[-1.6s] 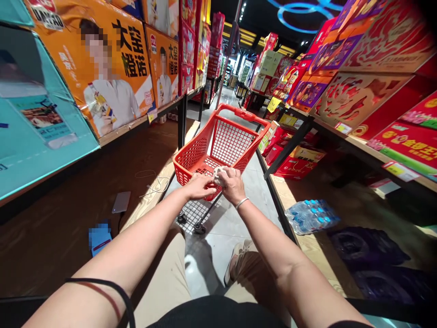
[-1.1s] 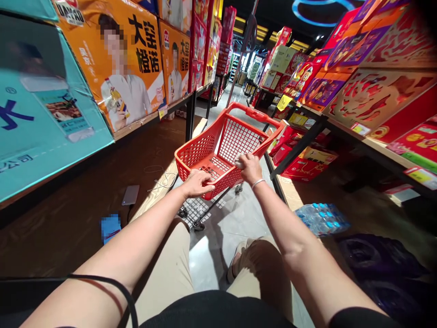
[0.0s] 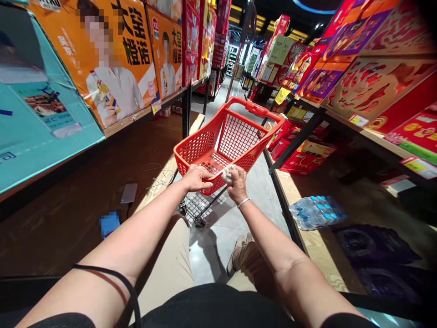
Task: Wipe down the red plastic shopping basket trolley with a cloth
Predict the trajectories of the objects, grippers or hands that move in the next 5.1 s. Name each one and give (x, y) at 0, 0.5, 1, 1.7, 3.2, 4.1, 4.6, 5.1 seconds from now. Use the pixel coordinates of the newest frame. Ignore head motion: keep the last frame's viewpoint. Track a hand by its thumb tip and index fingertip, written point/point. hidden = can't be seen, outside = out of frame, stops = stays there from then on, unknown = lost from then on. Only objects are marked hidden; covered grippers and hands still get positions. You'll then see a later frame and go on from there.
red plastic shopping trolley: (225, 149) (229, 151) (236, 154) (246, 158) stops
white cloth: (228, 174) (222, 167) (219, 162) (235, 164) (220, 178) (236, 184) (244, 181) (223, 168)
left hand: (212, 185)/(215, 181) (210, 185)/(208, 184) (210, 166)/(208, 169) (213, 172)/(209, 175) (212, 163)/(204, 176) (214, 177)/(213, 172) (212, 173)/(217, 168) (215, 175)/(219, 170)
right hand: (229, 183)/(224, 176) (228, 174)/(220, 166) (225, 166)/(219, 163) (242, 171)/(233, 165) (219, 189)/(214, 186) (238, 187)/(233, 185) (249, 185)/(244, 183) (227, 175)/(222, 169)

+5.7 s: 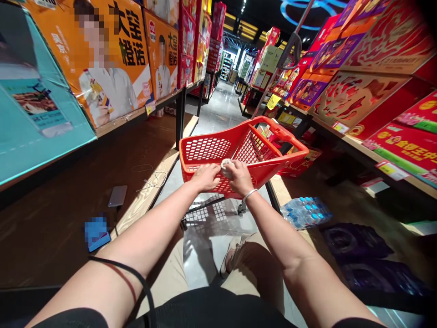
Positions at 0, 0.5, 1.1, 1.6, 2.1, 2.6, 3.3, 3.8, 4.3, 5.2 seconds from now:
red plastic shopping trolley: (238, 159) (236, 159) (240, 164) (241, 165) (244, 165) (231, 163) (223, 166) (225, 166) (222, 165) (223, 162)
white cloth: (226, 167) (226, 189) (225, 187) (229, 193) (239, 188) (242, 176) (252, 167) (222, 162) (249, 164) (221, 198)
left hand: (216, 177)/(221, 168) (212, 173)/(214, 164) (206, 168)/(207, 166) (229, 176)/(231, 163) (225, 176)/(230, 166) (214, 170)/(222, 163) (209, 168)/(216, 161) (210, 173)/(219, 164) (209, 171)/(217, 161) (207, 171)/(215, 161)
right hand: (235, 174)/(228, 165) (227, 192)/(222, 189) (224, 193)/(222, 191) (231, 198)/(226, 195) (237, 191)/(236, 188) (240, 185)/(237, 181) (253, 172)/(248, 167) (219, 168)/(217, 165) (248, 170)/(245, 166) (217, 205)/(216, 205)

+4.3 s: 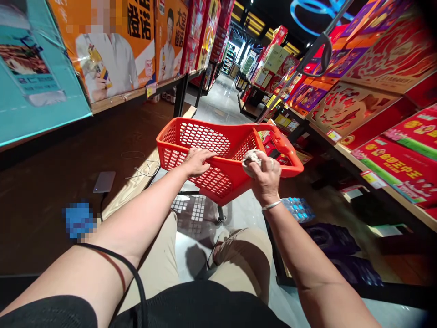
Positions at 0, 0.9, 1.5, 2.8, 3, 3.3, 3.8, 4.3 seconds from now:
red plastic shopping trolley: (222, 159) (223, 157) (219, 157) (213, 155) (212, 155) (213, 154) (218, 153) (216, 152)
white cloth: (251, 160) (216, 192) (225, 198) (264, 150) (228, 151) (275, 154) (232, 165) (252, 164)
left hand: (208, 164)/(217, 155) (207, 164)/(215, 155) (208, 164)/(208, 157) (221, 171)/(225, 157) (216, 170)/(224, 157) (218, 168)/(223, 156) (216, 163)/(224, 153) (219, 157)/(219, 154)
right hand: (248, 167)/(245, 163) (212, 199)/(210, 198) (230, 204)/(222, 199) (260, 151)/(261, 150) (228, 154)/(226, 155) (275, 157)/(271, 152) (226, 175)/(220, 168) (248, 174)/(243, 168)

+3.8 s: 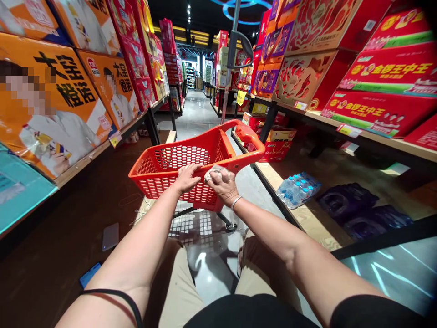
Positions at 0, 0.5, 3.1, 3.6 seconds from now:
white cloth: (214, 174) (230, 166) hidden (249, 138)
left hand: (199, 178)/(204, 166) (199, 172)/(199, 169) (218, 178)/(219, 174) (219, 179)/(220, 169)
right hand: (211, 186)/(205, 182) (230, 176)/(224, 173) unknown

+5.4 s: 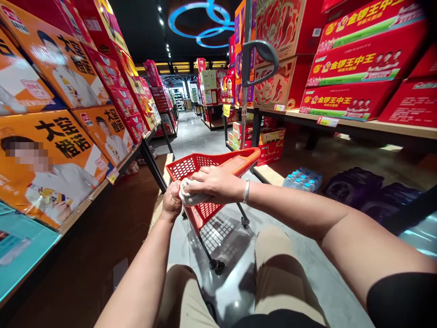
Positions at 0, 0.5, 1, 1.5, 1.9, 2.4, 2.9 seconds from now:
red plastic shopping trolley: (208, 184) (209, 185) (206, 183) (199, 186) (197, 184) (192, 189) (188, 188)
white cloth: (190, 192) (251, 158) (223, 174) (220, 175) (251, 163) (236, 170) (235, 156)
left hand: (177, 182)/(184, 190) (179, 174)/(183, 179) (202, 191)/(192, 180) (192, 188)/(180, 183) (180, 193)/(169, 188) (208, 199)/(206, 179) (218, 196)/(215, 175)
right hand: (196, 198)/(187, 192) (251, 164)/(246, 158) (224, 187)/(220, 187) (224, 186)/(217, 185) (250, 169)/(251, 166) (236, 178)/(235, 175) (231, 158)/(230, 155)

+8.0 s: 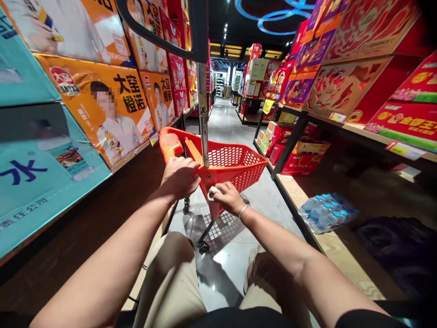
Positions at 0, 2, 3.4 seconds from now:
red plastic shopping trolley: (218, 173) (226, 184) (220, 201)
left hand: (198, 175)/(198, 170) (185, 157)/(179, 147) (198, 170)/(198, 156)

